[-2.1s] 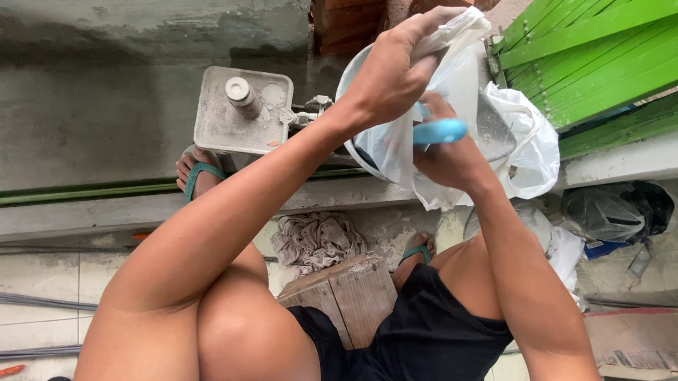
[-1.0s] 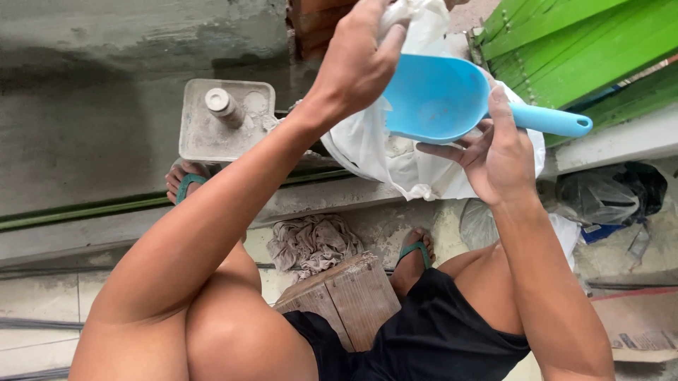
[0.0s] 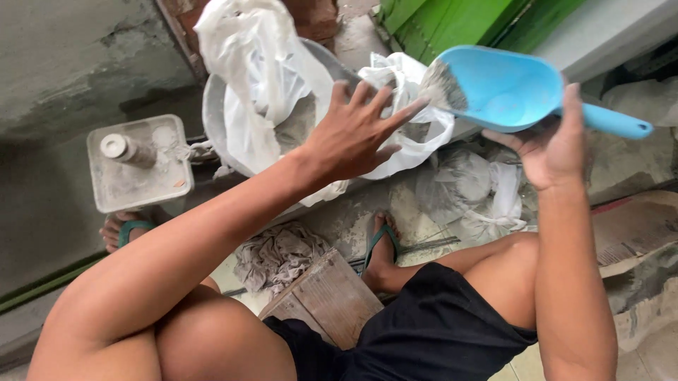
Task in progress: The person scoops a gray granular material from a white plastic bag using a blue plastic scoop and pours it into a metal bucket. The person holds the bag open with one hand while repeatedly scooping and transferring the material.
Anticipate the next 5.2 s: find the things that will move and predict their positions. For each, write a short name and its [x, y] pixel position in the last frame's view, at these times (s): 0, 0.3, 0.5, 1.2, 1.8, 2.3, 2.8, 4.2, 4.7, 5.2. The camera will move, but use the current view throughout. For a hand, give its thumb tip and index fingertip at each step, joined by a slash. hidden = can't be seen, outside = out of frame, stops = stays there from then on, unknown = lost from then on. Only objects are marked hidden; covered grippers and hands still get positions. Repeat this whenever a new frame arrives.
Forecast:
blue plastic scoop: [514, 93] [464, 105] [429, 114] [457, 44] [372, 85] [299, 122] [291, 111] [304, 108] [294, 109] [289, 116]
white plastic bag: [270, 101] [270, 101] [270, 101] [270, 101] [266, 134] [263, 112] [278, 114] [260, 109] [251, 109] [269, 108]
left hand: [402, 149]/[425, 100] [406, 149]/[410, 116] [396, 150]/[402, 118] [367, 152]/[375, 139] [247, 110]/[227, 98] [236, 78]/[239, 51] [243, 130]/[221, 114] [219, 126]/[224, 119] [221, 132]/[221, 130] [241, 121]/[225, 91]
right hand: [570, 87]/[538, 77] [484, 98]/[485, 75] [420, 119]/[431, 91] [505, 62]/[525, 18] [433, 102]/[419, 46] [302, 140]/[284, 117] [291, 136]/[272, 98] [284, 119]/[272, 103] [286, 121]/[282, 93] [289, 116]/[283, 82]

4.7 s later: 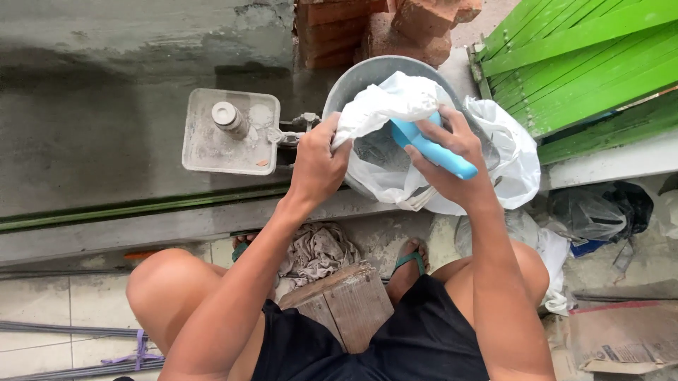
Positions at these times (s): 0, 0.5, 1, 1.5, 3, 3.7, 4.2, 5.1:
blue plastic scoop: [424, 140] [422, 147] [428, 153] [425, 156] [615, 181] [558, 176] [576, 160] [394, 160]
white plastic bag: [387, 129] [393, 128] [393, 129] [397, 138] [408, 131] [408, 135] [394, 133] [390, 126]
left hand: [348, 140]/[349, 138] [362, 132]/[355, 98] [348, 114]/[354, 107] [357, 129]/[364, 116] [373, 105]/[359, 80] [372, 98]/[347, 71] [357, 131]/[332, 142] [373, 115]/[374, 94]
right hand: [410, 147]/[418, 121] [422, 148]/[429, 114] [414, 168]/[408, 138] [428, 153]/[436, 126] [669, 200]/[657, 177] [549, 185]/[565, 160] [656, 214]/[664, 165] [381, 183]/[367, 150]

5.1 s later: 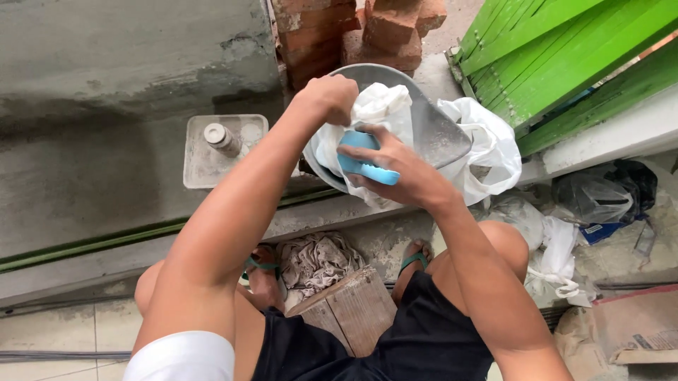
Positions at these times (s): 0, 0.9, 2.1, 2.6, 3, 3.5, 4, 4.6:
blue plastic scoop: [361, 156] [354, 147] [382, 136] [390, 136] [387, 134] [410, 118] [493, 123] [587, 171]
white plastic bag: [366, 129] [346, 125] [352, 115] [347, 113] [356, 117] [356, 120] [371, 120] [371, 120]
left hand: [348, 121]/[347, 103] [321, 158]/[313, 170] [327, 122]/[339, 127] [330, 119]/[344, 125] [332, 123]/[348, 126] [325, 110]/[331, 119] [347, 100]/[313, 77] [491, 174]/[470, 135]
right hand: [352, 178]/[335, 149] [349, 167]/[334, 154] [371, 148]/[363, 126] [381, 141]/[374, 122] [388, 121]/[398, 119] [451, 106]/[426, 112] [567, 127]/[514, 116] [657, 174]/[619, 168]

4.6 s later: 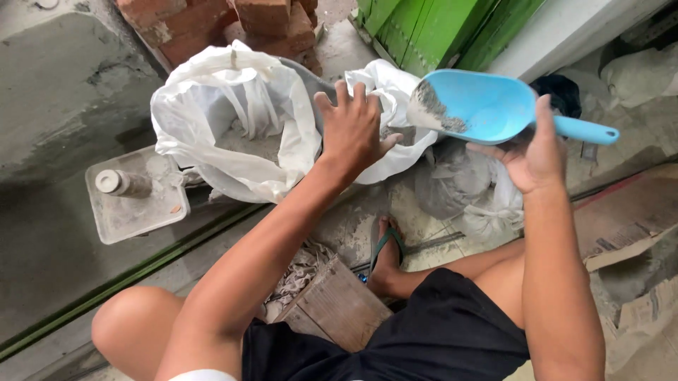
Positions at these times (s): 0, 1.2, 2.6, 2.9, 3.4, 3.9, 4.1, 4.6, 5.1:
blue plastic scoop: [487, 109] [460, 65] [289, 138] [291, 151] [292, 146] [266, 126] [266, 129] [299, 121] [295, 120]
white plastic bag: [242, 122] [242, 122] [242, 122] [266, 144] [247, 112] [216, 115] [203, 118] [215, 131] [254, 100]
left hand: [402, 138]/[370, 105] [375, 151]/[373, 118] [261, 106]/[211, 37] [273, 109]/[258, 97] [220, 45]/[225, 40] [144, 62]/[159, 49] [137, 75]/[151, 42] [154, 72]/[158, 52] [250, 157]/[257, 148]
right hand: [544, 96]/[517, 97] [492, 70]/[509, 38] [274, 154]/[258, 141] [275, 169]/[259, 139] [277, 157]/[254, 138] [258, 154]/[260, 146] [256, 153]/[251, 137] [270, 122]/[273, 105] [277, 123]/[276, 102]

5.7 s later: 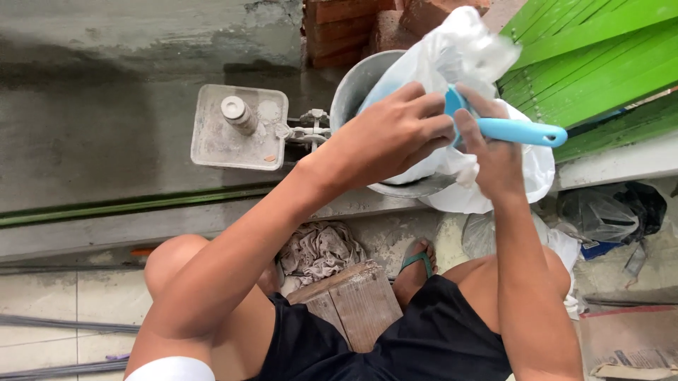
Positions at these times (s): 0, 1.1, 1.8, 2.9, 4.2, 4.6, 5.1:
blue plastic scoop: [471, 122] [449, 129] [437, 138] [602, 145] [592, 164] [626, 136] [537, 144]
white plastic bag: [436, 85] [420, 102] [424, 102] [439, 111] [439, 111] [436, 108] [397, 102]
left hand: [450, 138]/[444, 133] [410, 84]/[396, 92] [411, 86]/[397, 94] [497, 122]/[503, 98] [501, 195]/[509, 169] [474, 181]/[468, 168] [376, 133]/[427, 97]
right hand: [453, 119]/[453, 93] [439, 118]/[440, 96] [434, 122]/[432, 105] outside/[630, 147] [577, 168]/[612, 149] outside [596, 164]/[596, 122]

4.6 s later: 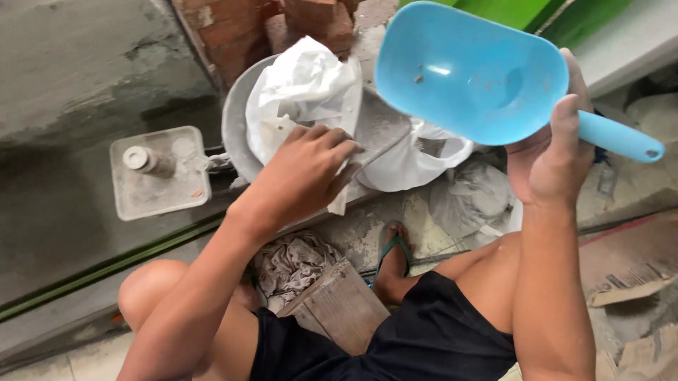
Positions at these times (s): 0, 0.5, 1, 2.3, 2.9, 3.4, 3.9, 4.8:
blue plastic scoop: [487, 80] [390, 117] [318, 131] [312, 120] [326, 118] [338, 121] [311, 133] [346, 113]
white plastic bag: [305, 106] [263, 113] [276, 129] [265, 105] [283, 113] [285, 120] [270, 112] [282, 114]
left hand: [359, 167]/[355, 155] [245, 151]/[272, 103] [292, 206]/[292, 157] [256, 139]/[265, 146] [280, 146]/[273, 142] [286, 160]/[263, 182] [247, 116]/[243, 144] [241, 104]/[257, 116]
right hand: [565, 101]/[565, 58] [441, 122]/[430, 81] [306, 140]/[312, 122] [311, 140]/[293, 120] [325, 113]/[326, 102] [336, 116]/[346, 114] [299, 133]/[298, 112] [372, 101]/[367, 99]

